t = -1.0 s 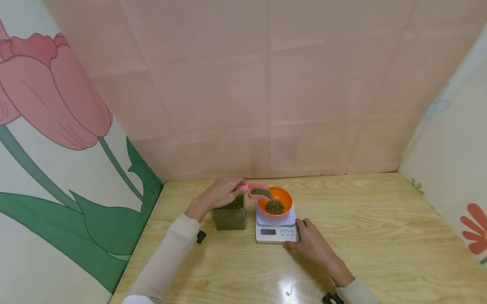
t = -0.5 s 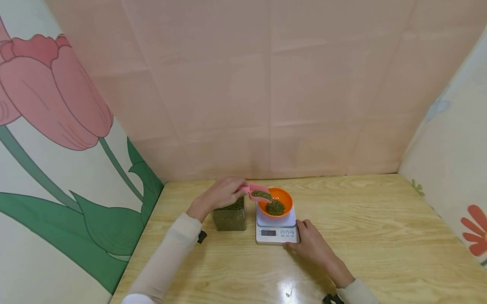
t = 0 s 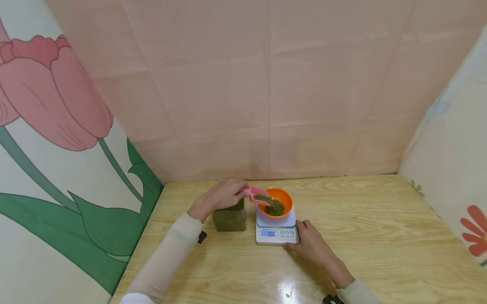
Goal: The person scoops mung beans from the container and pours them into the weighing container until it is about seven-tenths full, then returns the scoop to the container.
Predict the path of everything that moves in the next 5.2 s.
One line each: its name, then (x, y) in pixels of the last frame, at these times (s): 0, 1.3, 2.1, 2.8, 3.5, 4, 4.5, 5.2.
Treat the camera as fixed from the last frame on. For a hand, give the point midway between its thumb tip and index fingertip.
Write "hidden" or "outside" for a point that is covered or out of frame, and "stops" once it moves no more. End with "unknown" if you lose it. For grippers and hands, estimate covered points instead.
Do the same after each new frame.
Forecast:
pink plastic scoop: (258, 195) (257, 198) (254, 197) (248, 197) (242, 197) (235, 195) (229, 196) (220, 196)
left hand: (259, 194) (259, 196) (254, 196) (248, 197) (241, 196) (235, 196) (227, 198) (220, 195)

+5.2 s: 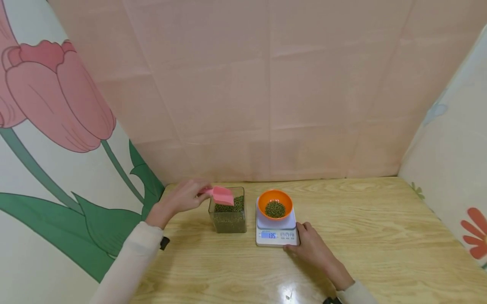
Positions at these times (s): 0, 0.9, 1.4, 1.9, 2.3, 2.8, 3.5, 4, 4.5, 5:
pink plastic scoop: (221, 195) (220, 199) (220, 202) (223, 203) (225, 204) (228, 204) stops
left hand: (221, 195) (219, 199) (221, 203) (227, 203) (229, 204) (233, 204) (235, 204) (237, 204) (239, 205) (240, 206)

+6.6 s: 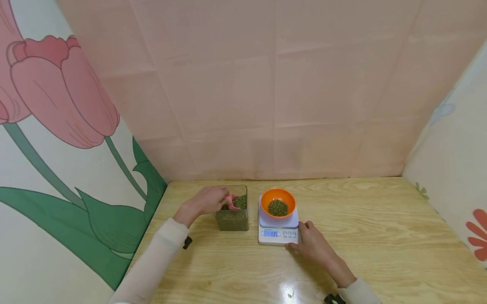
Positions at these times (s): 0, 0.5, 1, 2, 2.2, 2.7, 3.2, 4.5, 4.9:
pink plastic scoop: (233, 202) (233, 201) (233, 200) (230, 196) (230, 195) (230, 195) (227, 192) (236, 191) (243, 189)
left hand: (237, 202) (236, 202) (235, 202) (229, 198) (229, 198) (227, 199) (226, 197) (235, 194) (241, 193)

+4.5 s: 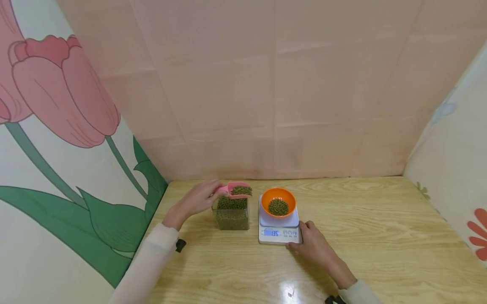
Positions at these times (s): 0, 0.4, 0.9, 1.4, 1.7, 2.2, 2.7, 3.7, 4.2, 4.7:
pink plastic scoop: (237, 190) (243, 189) (254, 187) (259, 188) (261, 190) (263, 193) stops
left hand: (235, 194) (242, 193) (251, 191) (258, 191) (261, 191) (263, 194) stops

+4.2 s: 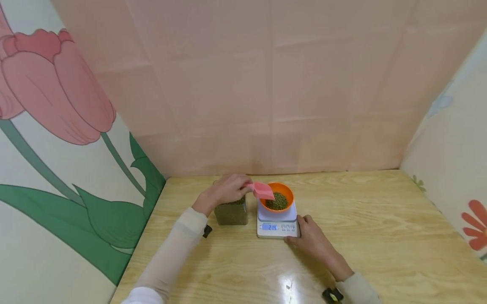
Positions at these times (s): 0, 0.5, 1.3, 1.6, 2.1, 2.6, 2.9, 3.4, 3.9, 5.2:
pink plastic scoop: (262, 191) (260, 189) (250, 188) (244, 187) (235, 186) (228, 186) (224, 185) (219, 188) (218, 189) (223, 197)
left hand: (263, 189) (259, 189) (246, 189) (242, 189) (232, 189) (225, 188) (221, 188) (218, 188) (218, 188) (223, 197)

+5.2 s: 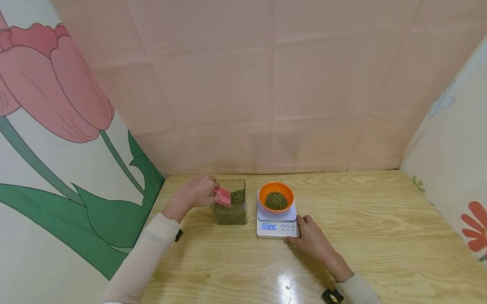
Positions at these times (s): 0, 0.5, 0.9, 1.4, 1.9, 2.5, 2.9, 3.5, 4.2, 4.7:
left hand: (223, 197) (227, 199) (230, 200) (234, 200) (235, 200) stops

